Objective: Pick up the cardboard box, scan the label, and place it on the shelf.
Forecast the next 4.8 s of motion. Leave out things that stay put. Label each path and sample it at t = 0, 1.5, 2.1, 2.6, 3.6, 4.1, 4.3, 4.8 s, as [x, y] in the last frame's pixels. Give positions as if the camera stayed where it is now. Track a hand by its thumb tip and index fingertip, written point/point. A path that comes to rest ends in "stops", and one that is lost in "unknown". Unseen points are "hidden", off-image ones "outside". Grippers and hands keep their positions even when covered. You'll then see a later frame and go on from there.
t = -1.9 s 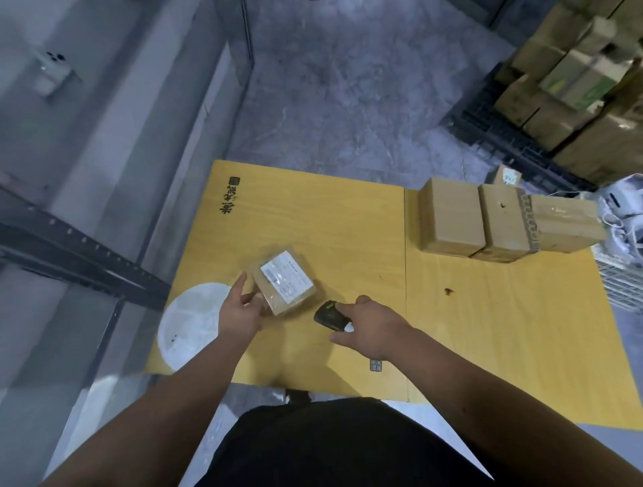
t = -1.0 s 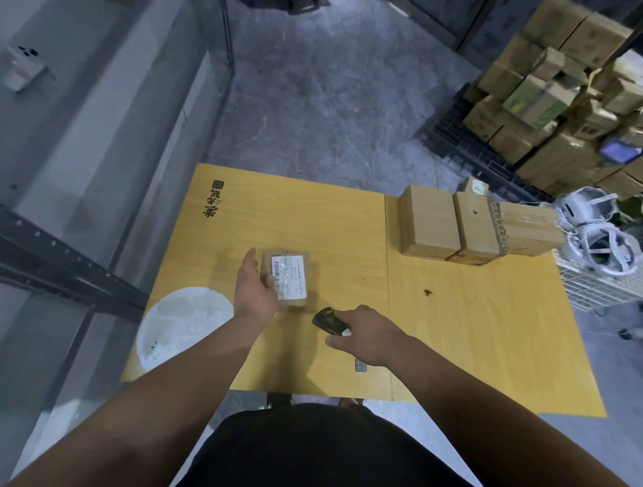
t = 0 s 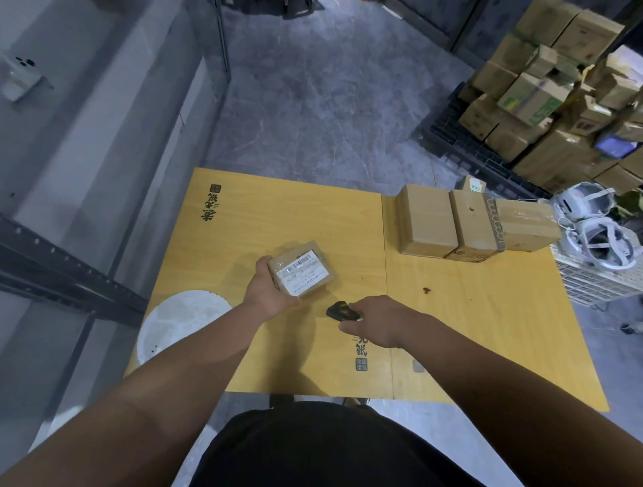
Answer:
small taped cardboard box: [300, 271] [306, 273] [307, 274] [287, 285] outside outside outside outside
black handheld barcode scanner: [342, 312] [347, 311] [339, 306] [327, 309] outside outside outside outside
left hand: [301, 302]/[268, 258] [298, 295]/[278, 254] [296, 302]/[280, 258] [294, 315]/[260, 273] outside outside outside outside
right hand: [339, 322]/[350, 318] [350, 317]/[369, 323] [344, 305]/[373, 301] [330, 325]/[355, 316] outside outside outside outside

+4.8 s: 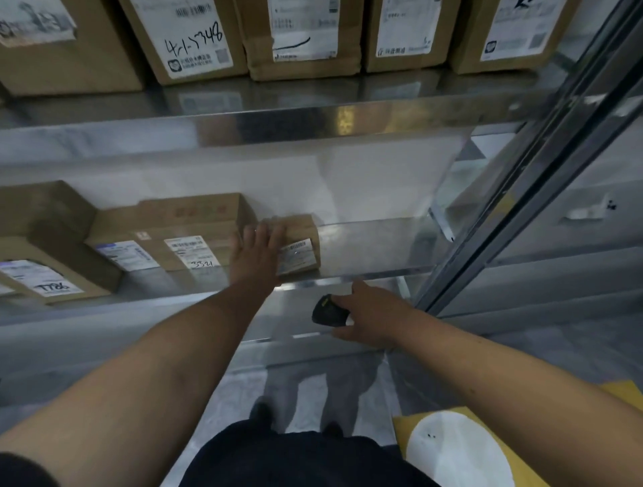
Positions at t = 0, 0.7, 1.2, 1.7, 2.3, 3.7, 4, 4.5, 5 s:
small taped cardboard box: [295, 247] [292, 230] [287, 226] [271, 225] hidden hidden hidden hidden hidden
black handheld barcode scanner: [329, 312] [322, 293] [321, 289] [351, 327] outside hidden outside outside outside
left hand: [275, 275]/[278, 224] [264, 258]/[273, 217] [266, 247]/[272, 213] [332, 295]/[347, 273] outside outside outside outside outside
right hand: [331, 330]/[333, 299] [324, 308]/[327, 285] [322, 304]/[328, 283] [339, 344]/[358, 324] outside unknown

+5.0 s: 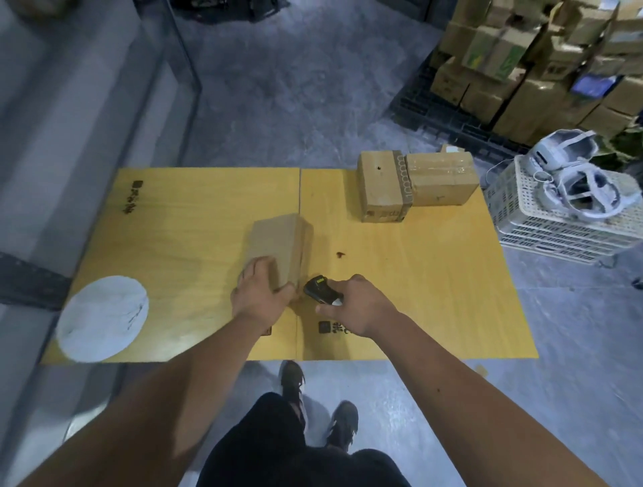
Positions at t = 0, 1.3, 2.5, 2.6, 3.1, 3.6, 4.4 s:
black handheld barcode scanner: [321, 291] [238, 274] [249, 275] [251, 279] [242, 298] [250, 310] outside
cardboard box with blue-marked label: [278, 253] [220, 252] [230, 243] [229, 244] [232, 252] [232, 254] outside
left hand: [291, 283]/[270, 261] [233, 282]/[250, 225] [253, 287]/[240, 232] [255, 285]/[239, 236] [248, 279]/[237, 241] [244, 282]/[235, 245] outside
right hand: [318, 304]/[331, 276] [223, 285]/[251, 269] [239, 282]/[262, 291] [242, 286]/[263, 294] [241, 306]/[263, 322] [245, 316]/[273, 332] outside/[9, 357]

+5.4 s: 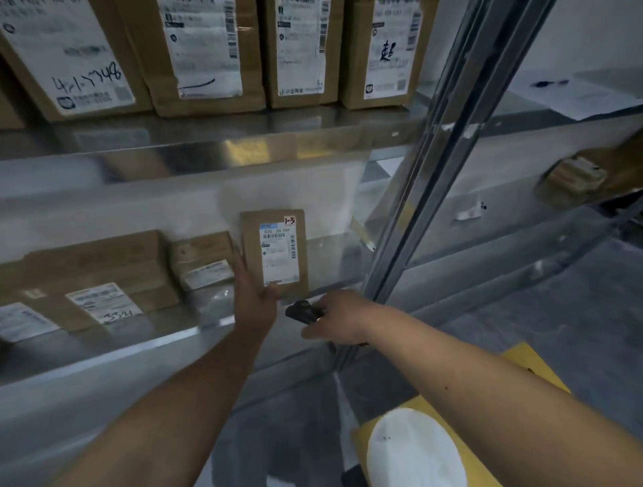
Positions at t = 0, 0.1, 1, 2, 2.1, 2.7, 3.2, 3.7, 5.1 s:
black handheld barcode scanner: [302, 312] [308, 310] [317, 321] [360, 340] [373, 352] outside outside hidden outside
left hand: [274, 286]/[242, 243] [276, 288]/[245, 247] [261, 282]/[233, 266] [314, 305]/[310, 301] [327, 310]/[324, 305] [523, 477]/[524, 454] outside outside outside
right hand: [301, 330]/[315, 317] [309, 326]/[320, 317] [320, 337]/[328, 331] [361, 360]/[358, 329] [372, 374]/[371, 340] outside outside unknown

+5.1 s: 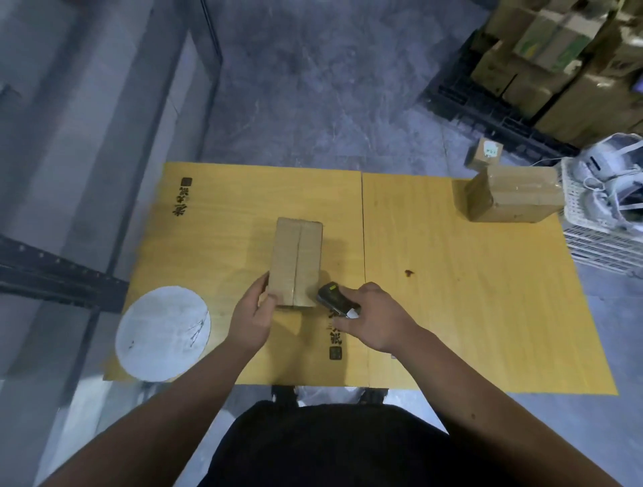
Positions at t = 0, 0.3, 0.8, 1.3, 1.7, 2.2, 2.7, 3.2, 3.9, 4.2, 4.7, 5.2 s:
black handheld barcode scanner: [337, 300] [305, 294] [279, 304] [301, 302] [304, 282] [318, 280] [315, 309] [330, 319] [343, 320] [341, 326] [335, 312] [236, 326]
cardboard box with patterned tape: [296, 262] [271, 260] [265, 273] [292, 259] [293, 257] [310, 258] [310, 266] [306, 269] [308, 276] [312, 274] [304, 271] [192, 307]
left hand: [276, 293]/[276, 274] [236, 294]/[226, 263] [251, 307]/[226, 238] [279, 279]/[281, 225] [280, 279]/[268, 244] [323, 294]/[298, 240] [322, 302]/[284, 246] [317, 303]/[280, 246] [317, 305]/[287, 256] [318, 309]/[281, 255] [314, 303]/[269, 262] [224, 330]/[138, 318]
right hand: [332, 317]/[338, 283] [299, 311]/[311, 276] [265, 319]/[288, 286] [290, 317]/[309, 292] [295, 293]/[311, 295] [316, 290]/[346, 303] [322, 317]/[349, 327] [330, 330]/[361, 335] [349, 325]/[379, 323] [349, 327]/[381, 323] [338, 328]/[373, 313] [246, 335]/[275, 312]

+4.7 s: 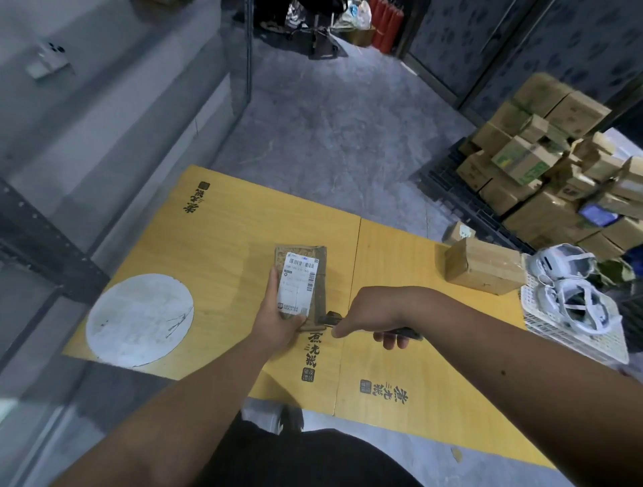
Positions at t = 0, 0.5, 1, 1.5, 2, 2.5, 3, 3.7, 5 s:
black handheld barcode scanner: [331, 320] [243, 311] outside outside outside outside outside outside [413, 330]
cardboard box with patterned tape: [300, 285] [197, 291] outside outside outside outside outside outside hidden
left hand: [303, 318]/[270, 271] [218, 320]/[142, 288] outside outside outside outside outside outside [388, 316]/[394, 293]
right hand: [333, 333]/[363, 329] [252, 320]/[279, 307] outside outside outside outside outside outside/[2, 261] [410, 340]/[414, 339]

